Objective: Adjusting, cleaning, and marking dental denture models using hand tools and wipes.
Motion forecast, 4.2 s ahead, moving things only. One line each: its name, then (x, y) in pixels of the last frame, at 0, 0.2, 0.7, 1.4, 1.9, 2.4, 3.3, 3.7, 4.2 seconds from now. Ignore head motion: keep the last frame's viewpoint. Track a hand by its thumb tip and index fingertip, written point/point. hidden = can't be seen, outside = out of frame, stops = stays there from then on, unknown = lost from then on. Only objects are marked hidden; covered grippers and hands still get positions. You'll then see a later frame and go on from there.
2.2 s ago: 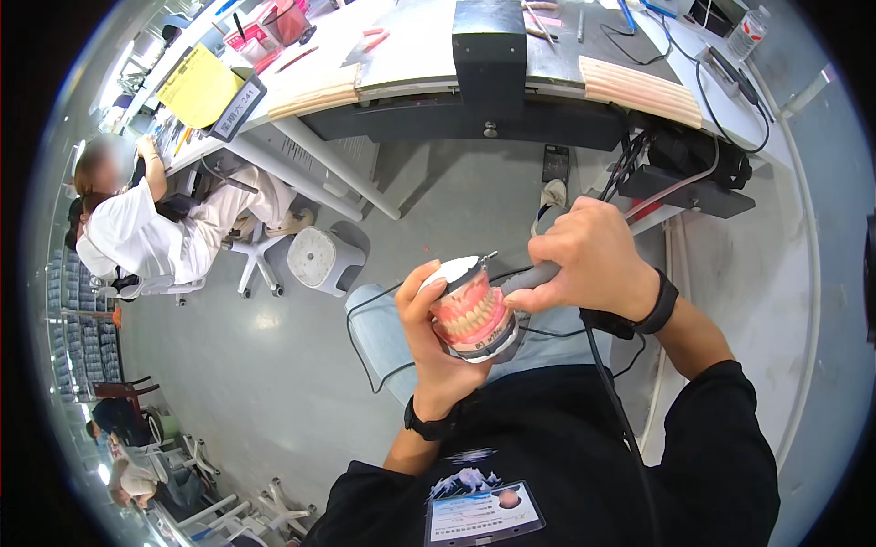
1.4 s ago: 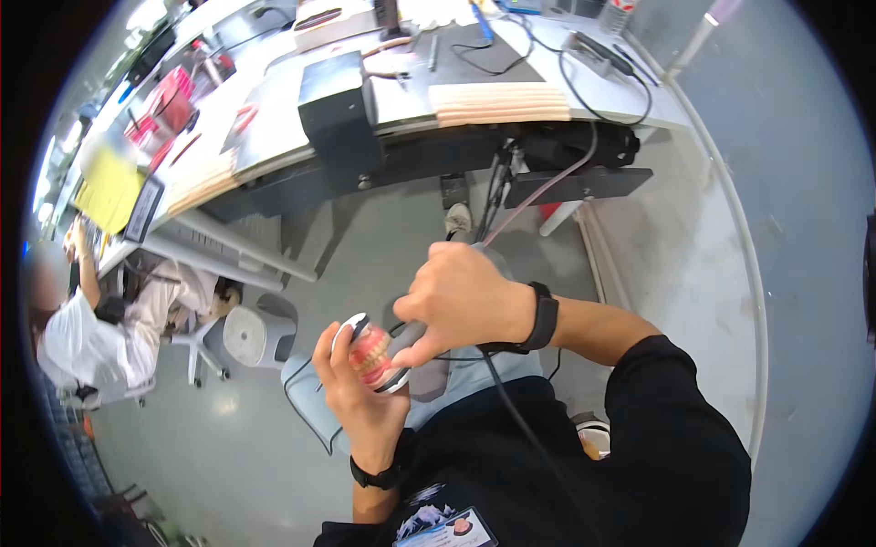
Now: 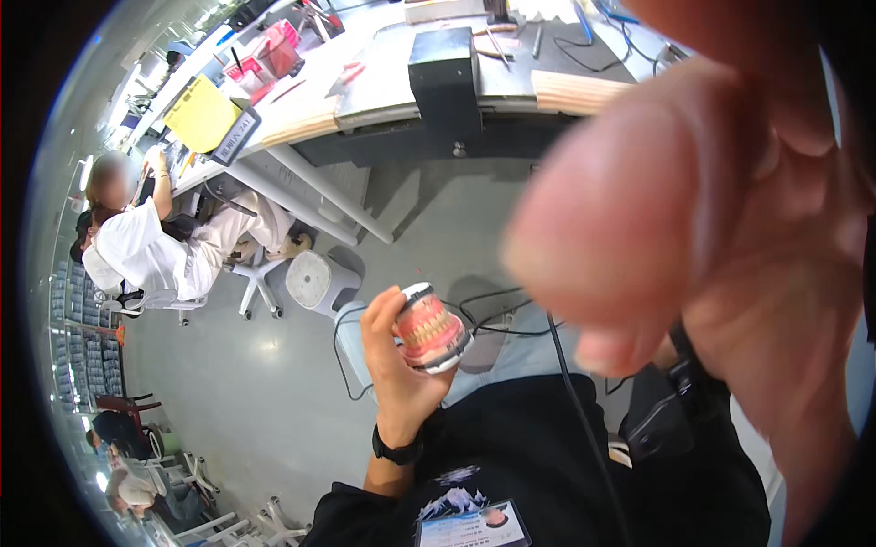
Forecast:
denture model on metal articulator: (431, 330) (417, 335) (416, 334) (423, 331) (430, 333) (412, 347) (450, 334) stops
left hand: (457, 342)/(397, 293) (445, 345)/(385, 301) (441, 344)/(386, 302) (447, 344)/(390, 299) (461, 342)/(400, 305) (454, 346)/(388, 311) (478, 365)/(449, 317) stops
right hand: (550, 368)/(493, 188) (454, 171)/(415, 26) (466, 388)/(491, 50) (620, 371)/(637, 2) (570, 271)/(562, 256) (594, 223)/(595, 207) (563, 284)/(600, 284) (548, 291)/(568, 288) (559, 278)/(567, 273)

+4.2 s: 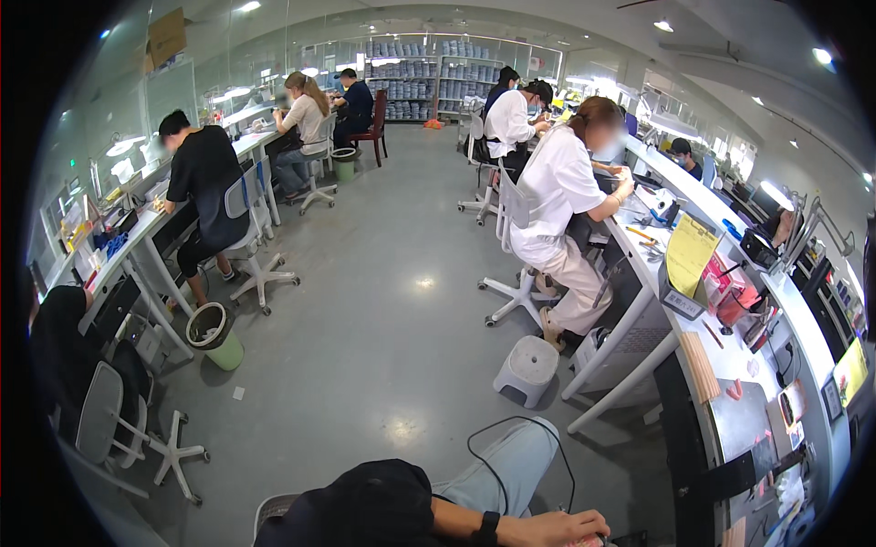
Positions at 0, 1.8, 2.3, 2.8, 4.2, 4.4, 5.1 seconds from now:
denture model on metal articulator: (589, 542) (777, 379) (780, 350) (786, 357) (762, 408) (758, 411) (761, 419)
metal wax carving knife: hidden hidden hidden hidden hidden (789, 443) (770, 467)
left hand: outside/(604, 540) (773, 413)/(784, 359) (774, 391)/(790, 354) (784, 390)/(797, 350) (754, 426)/(771, 393) (747, 430)/(772, 398) (768, 414)/(764, 405)

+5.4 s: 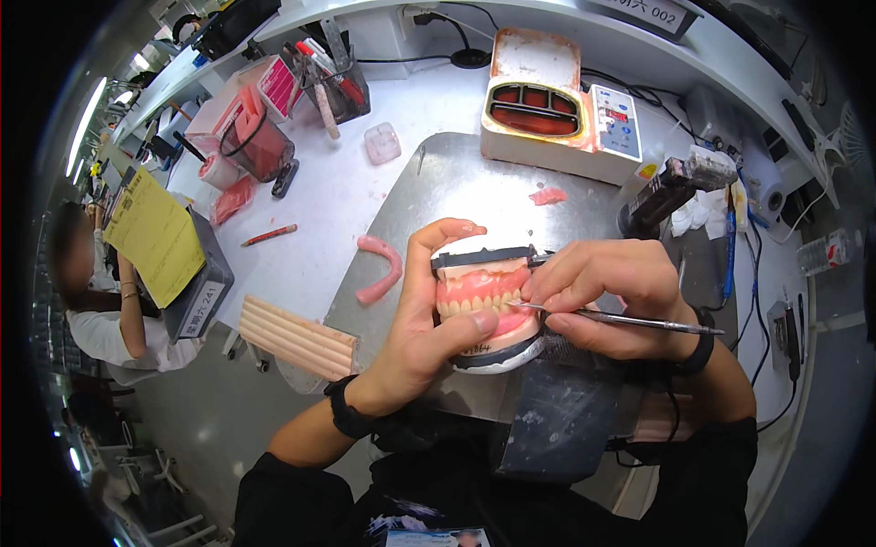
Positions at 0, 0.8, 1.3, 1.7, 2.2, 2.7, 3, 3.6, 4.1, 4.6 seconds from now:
denture model on metal articulator: (487, 306) (482, 279) (477, 285) (519, 222) (514, 220) (514, 212) (513, 211) (512, 215) stops
metal wax carving knife: (623, 319) (680, 276) (685, 273) (711, 252) (703, 239) (553, 236) (613, 310) (692, 225) (639, 274) (634, 295)
left hand: (487, 323)/(469, 223) (498, 363)/(456, 200) (475, 354)/(503, 202) (529, 274)/(498, 181) (525, 259)/(514, 179) (528, 271)/(512, 174) (531, 265)/(509, 181) (530, 266)/(508, 181) (536, 269)/(513, 179) (531, 270)/(506, 183)
right hand: (554, 322)/(562, 310) (617, 231)/(560, 234) (672, 222)/(569, 215) (713, 189)/(602, 229) (646, 186)/(584, 174) (618, 193)/(578, 220) (598, 231)/(610, 232) (609, 250)/(609, 226) (561, 260)/(559, 240) (548, 259)/(551, 246)

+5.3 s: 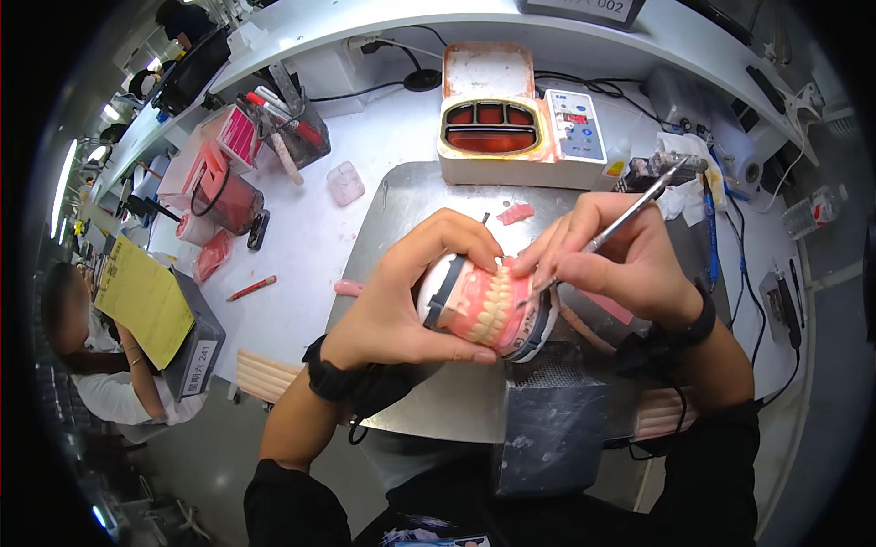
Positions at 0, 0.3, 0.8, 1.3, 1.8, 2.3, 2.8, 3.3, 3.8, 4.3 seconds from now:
denture model on metal articulator: (489, 306) (491, 317) (495, 322) (494, 321) (493, 317) (493, 322) (466, 284) (465, 294) (455, 361) (476, 334)
metal wax carving knife: (619, 223) (631, 273) (629, 314) (625, 340) (627, 342) (628, 262) (603, 265) (623, 244) (552, 268) (627, 255)
left hand: (492, 359)/(491, 271) (496, 369)/(505, 286) (505, 368)/(518, 291) (503, 367)/(514, 295) (505, 364)/(513, 291) (500, 370)/(506, 287) (443, 252)/(421, 187) (453, 262)/(435, 183) (511, 294)/(475, 286) (483, 175)/(489, 198)
right hand: (557, 266)/(555, 259) (554, 314)/(558, 297) (550, 338)/(579, 329) (545, 340)/(572, 339) (543, 338)/(571, 335) (569, 281)/(577, 267) (549, 263)/(526, 263) (575, 223)/(541, 216) (592, 288)/(575, 283) (653, 203)/(560, 193)

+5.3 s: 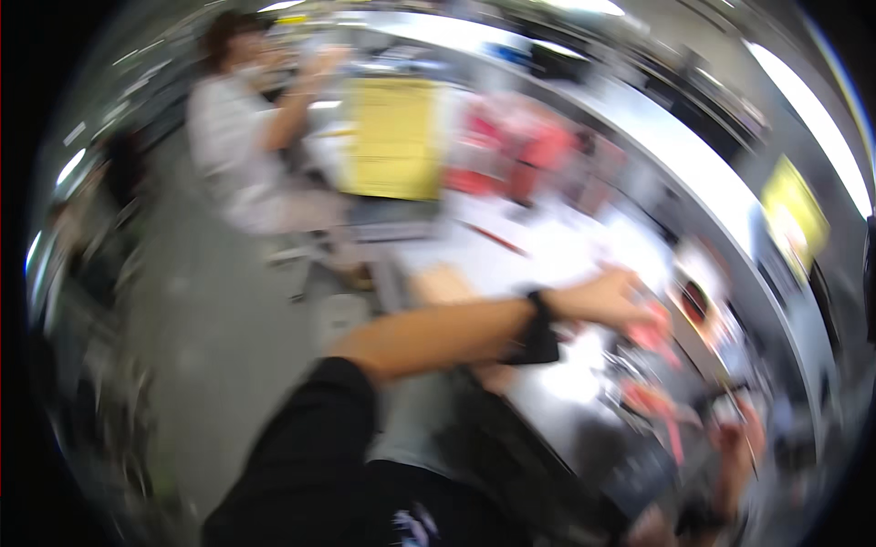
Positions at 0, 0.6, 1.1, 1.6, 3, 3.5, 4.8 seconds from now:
denture model on metal articulator: (646, 362) (635, 377) (626, 379) (623, 382) (624, 389) (624, 395) (645, 355)
metal wax carving knife: (745, 438) (678, 448) (714, 384) (694, 399) (692, 405) (705, 383) (753, 437)
left hand: (649, 327)/(640, 296) (649, 351)/(657, 320) (651, 358)/(665, 330) (652, 354)/(662, 331) (650, 360)/(663, 331) (654, 365)/(666, 341) (666, 339)/(688, 305)
right hand: (738, 421)/(731, 407) (657, 443)/(669, 419) (688, 361)/(687, 360) (667, 369)/(675, 371) (671, 370)/(677, 373) (677, 362)/(686, 357) (760, 385)/(762, 376)

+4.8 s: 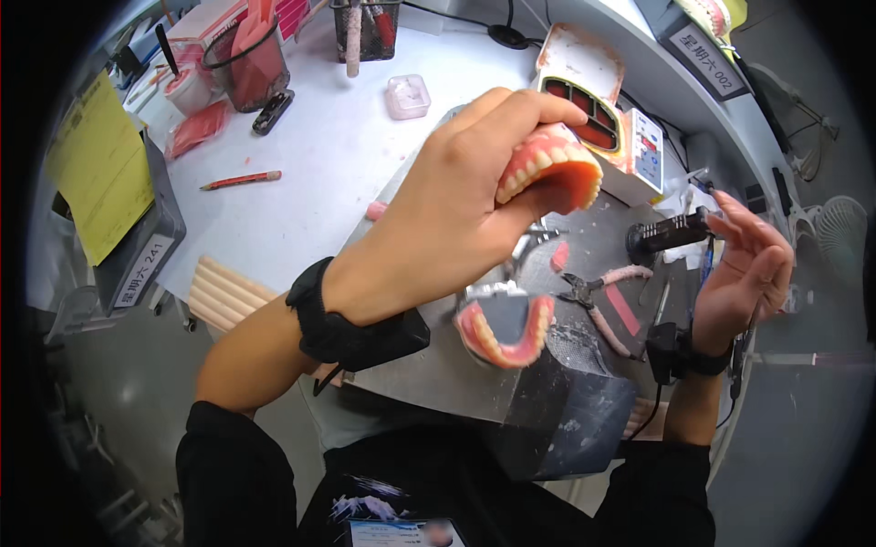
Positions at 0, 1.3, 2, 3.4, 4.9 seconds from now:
denture model on metal articulator: (524, 246) (533, 253) (533, 253) (515, 218) (517, 224)
metal wax carving knife: (749, 335) (717, 275) (682, 262) (696, 251) (674, 334)
crumpled white tissue: hidden hidden (583, 260) (441, 318) (341, 285)
black butane torch: (673, 232) (673, 232) hidden (668, 215) (614, 350)
left hand: (556, 199)/(578, 130) (396, 346)/(381, 313) (541, 353)/(556, 298) (479, 342)/(463, 274) (327, 307)/(322, 275)
right hand: (745, 247)/(745, 228) (706, 275)/(714, 278) (626, 307)/(673, 278) (682, 220)/(685, 197) (627, 345)/(613, 346)

